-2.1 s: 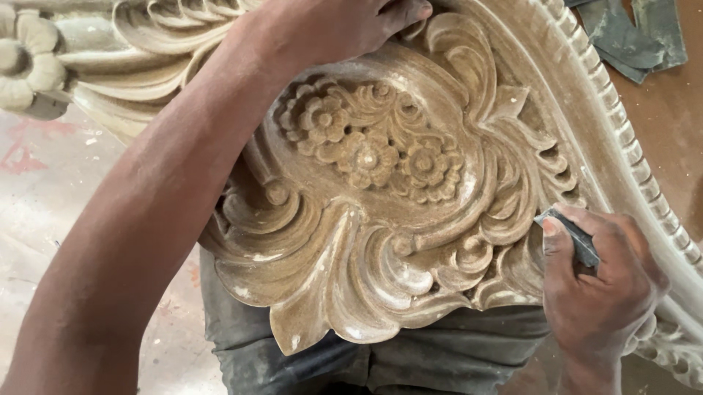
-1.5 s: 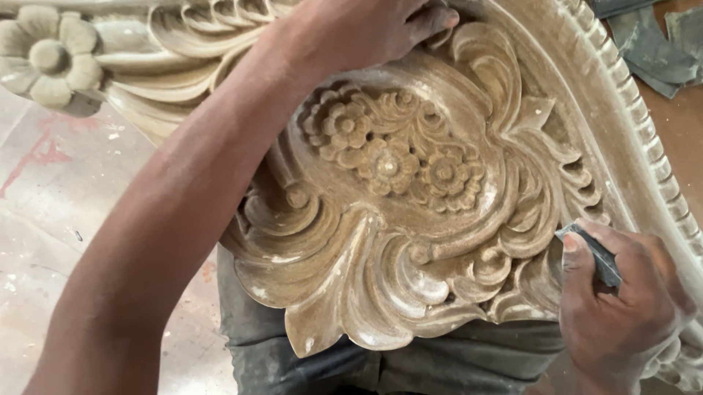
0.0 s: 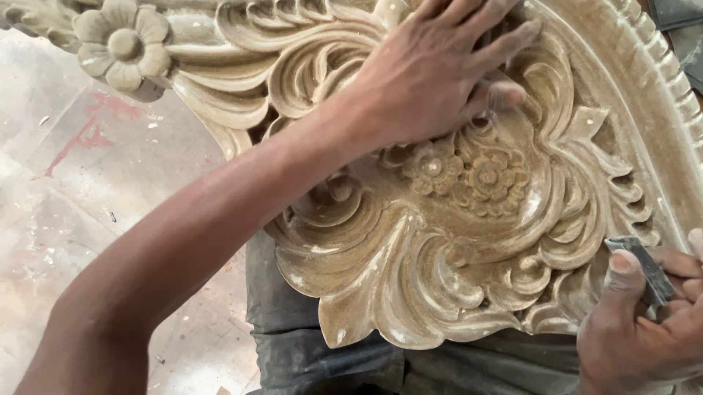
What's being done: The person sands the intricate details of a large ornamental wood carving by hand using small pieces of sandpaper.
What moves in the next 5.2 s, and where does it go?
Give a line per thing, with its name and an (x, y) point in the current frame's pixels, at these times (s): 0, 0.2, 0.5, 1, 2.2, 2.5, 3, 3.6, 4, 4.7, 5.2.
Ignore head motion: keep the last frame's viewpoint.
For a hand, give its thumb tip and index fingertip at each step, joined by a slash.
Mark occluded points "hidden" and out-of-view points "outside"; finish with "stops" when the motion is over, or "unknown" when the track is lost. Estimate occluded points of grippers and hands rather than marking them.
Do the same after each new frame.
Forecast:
small folded gray sandpaper piece: (646, 269) (642, 266) (661, 262) (643, 275) (599, 287) (600, 337) (501, 336) (477, 326) (475, 328) (434, 312) (430, 312)
left hand: (523, 106)/(536, 28) (514, 243)/(547, 164) (482, 382)/(538, 314) (339, 356)/(380, 348) outside/(479, 361) outside/(429, 374) outside/(427, 374) (405, 392)/(410, 372) (405, 385)/(409, 369) (372, 360)/(368, 350) (371, 343)/(368, 351)
right hand: (616, 275)/(664, 261) (620, 265)/(673, 251) (638, 270)/(644, 270) (616, 272)/(657, 254) (570, 287)/(590, 281) (575, 327)/(586, 321) (493, 333)/(501, 332) (481, 339)/(486, 340) (481, 335)/(485, 339) (445, 314)/(445, 306) (436, 313)/(435, 302)

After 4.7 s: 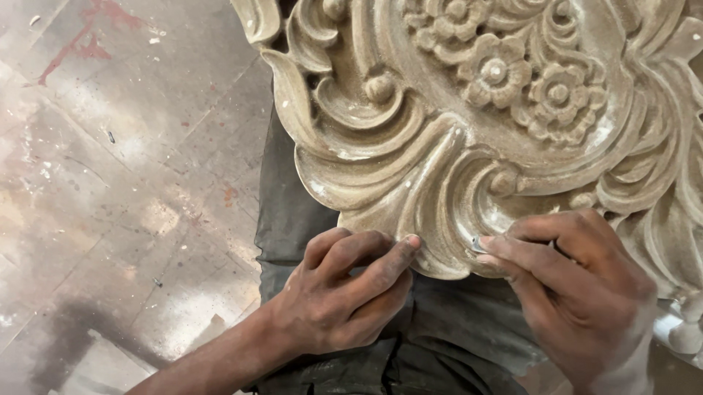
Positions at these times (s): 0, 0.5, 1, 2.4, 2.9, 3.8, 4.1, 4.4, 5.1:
small folded gray sandpaper piece: (481, 244) (479, 242) (465, 220) (475, 224) (493, 255) (476, 229) (470, 229) (480, 244) (448, 269)
left hand: (408, 287)/(405, 276) (405, 272)/(401, 280) (422, 275)/(397, 283) (433, 236)/(447, 204) (434, 235)/(444, 210) (425, 240)/(433, 222) (435, 245)/(433, 232) (403, 243)/(401, 240) (376, 228)/(362, 229)
right hand: (493, 247)/(497, 236) (485, 244)/(488, 230) (475, 234)/(481, 223) (482, 232)/(484, 215) (483, 253)/(482, 235) (485, 234)/(484, 221) (486, 237)/(486, 222) (483, 245)/(484, 233) (441, 290)/(452, 261)

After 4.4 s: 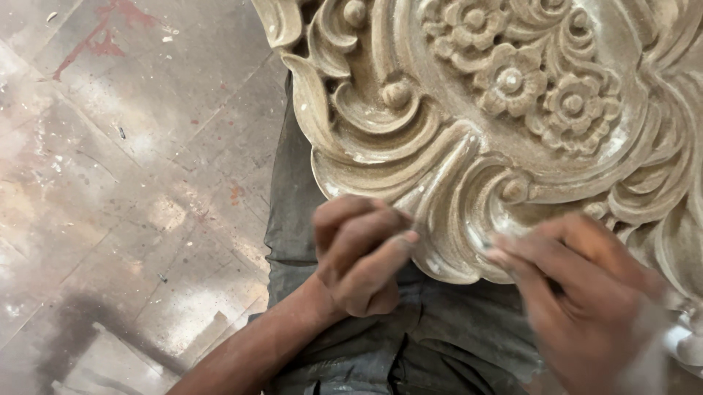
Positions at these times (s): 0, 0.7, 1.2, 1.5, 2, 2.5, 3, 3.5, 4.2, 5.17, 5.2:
small folded gray sandpaper piece: (492, 245) (459, 268) (442, 279) (455, 290) (429, 263) (462, 299) (498, 300) (478, 247) (439, 209) (448, 197) (449, 191)
left hand: (418, 240)/(416, 236) (391, 225)/(379, 223) (396, 234)/(377, 223) (391, 229)/(377, 216) (396, 231)/(381, 211) (397, 235)/(380, 217) (393, 232)/(378, 213) (395, 230)/(375, 216) (396, 233)/(376, 215) stops
right hand: (495, 246)/(496, 234) (450, 289)/(463, 260) (448, 293)/(450, 302) (472, 308)/(455, 294) (445, 291)/(438, 275) (468, 310)/(458, 303) (500, 322)/(505, 327) (467, 259)/(477, 261) (451, 211)/(449, 203) (442, 210)/(450, 201) (444, 203)/(453, 196)

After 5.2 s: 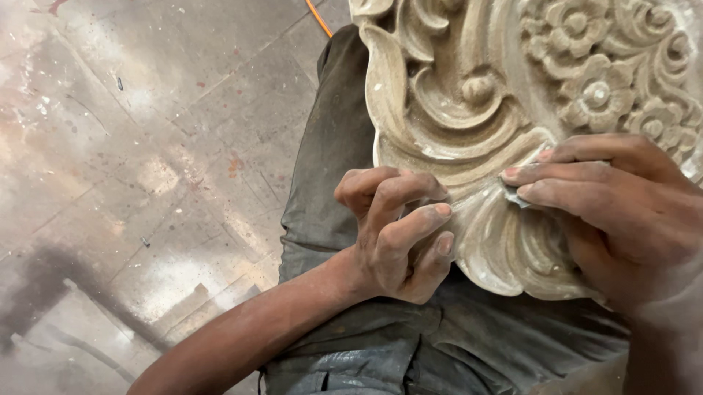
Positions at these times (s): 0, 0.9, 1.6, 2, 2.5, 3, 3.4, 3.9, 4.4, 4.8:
small folded gray sandpaper piece: (514, 194) (516, 191) (424, 172) (393, 145) (441, 153) (554, 148) (537, 114) (532, 122) (382, 192) (398, 190)
left hand: (449, 232)/(439, 209) (439, 235)/(431, 205) (440, 234)/(421, 199) (445, 236)/(419, 196) (446, 233)/(417, 194) (447, 231)/(414, 193) (453, 268)/(454, 163) (370, 190)/(403, 166) (362, 237)/(366, 234) (358, 235)/(361, 218)
right hand: (506, 206)/(517, 200) (508, 197)/(516, 194) (443, 194)/(443, 180) (419, 175)/(413, 160) (442, 181)/(440, 166) (531, 145)/(527, 138) (542, 141)/(545, 132) (538, 143)/(542, 136) (407, 218)/(395, 196) (427, 213)/(409, 195)

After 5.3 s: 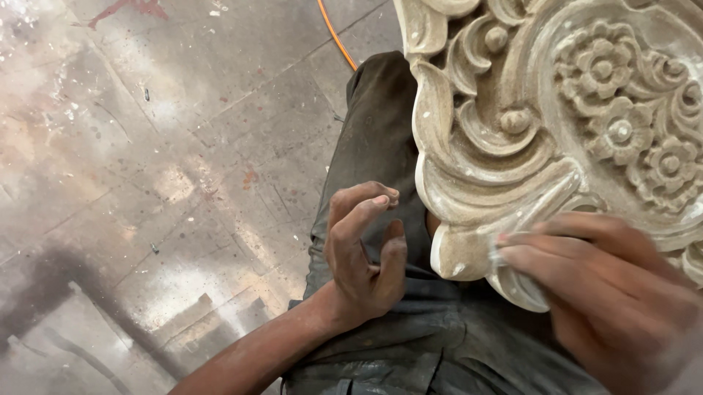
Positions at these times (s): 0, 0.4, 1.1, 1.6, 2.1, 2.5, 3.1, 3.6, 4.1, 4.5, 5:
small folded gray sandpaper piece: (498, 252) (497, 257) (496, 233) (425, 256) (443, 299) (442, 294) (467, 263) (540, 233) (486, 270) (499, 276) (517, 281)
left hand: (391, 222)/(380, 199) (397, 222)/(391, 201) (398, 223)/(394, 201) (395, 224)/(383, 195) (392, 219)/(382, 193) (393, 217)/(386, 190) (381, 204)/(375, 175) (384, 200)/(375, 168) (388, 202)/(386, 175) (388, 202)/(389, 178) (391, 205)/(393, 182)
right hand: (513, 265)/(501, 245) (500, 288)/(489, 270) (500, 254)/(486, 249) (451, 306)/(426, 275) (453, 353)/(428, 323) (441, 344)/(423, 313) (465, 317)/(447, 289) (565, 246)/(560, 233) (476, 273)/(491, 279) (487, 279)/(503, 286) (511, 319)/(507, 301)

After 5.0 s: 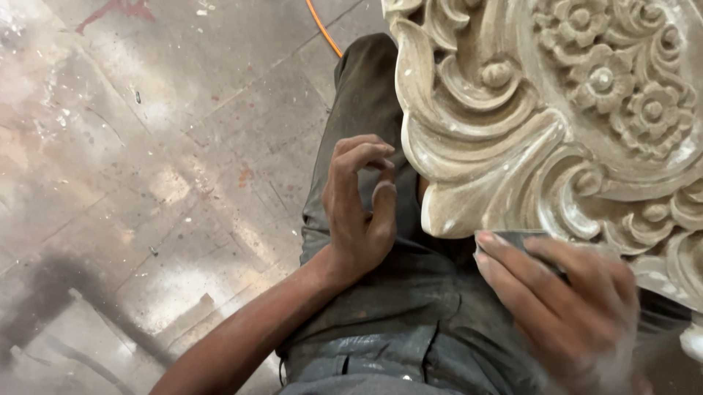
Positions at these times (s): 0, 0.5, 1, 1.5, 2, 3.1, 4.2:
small folded gray sandpaper piece: (510, 241) (516, 236) (521, 261) (540, 271) outside outside outside
left hand: (382, 176)/(381, 148) (382, 178)/(381, 147) (379, 176)/(377, 144) (383, 175)/(384, 145) (618, 135)/(677, 95) outside outside
right hand: (506, 280)/(500, 261) (527, 283)/(503, 261) (536, 334)/(507, 301) (562, 346)/(529, 314) outside outside outside

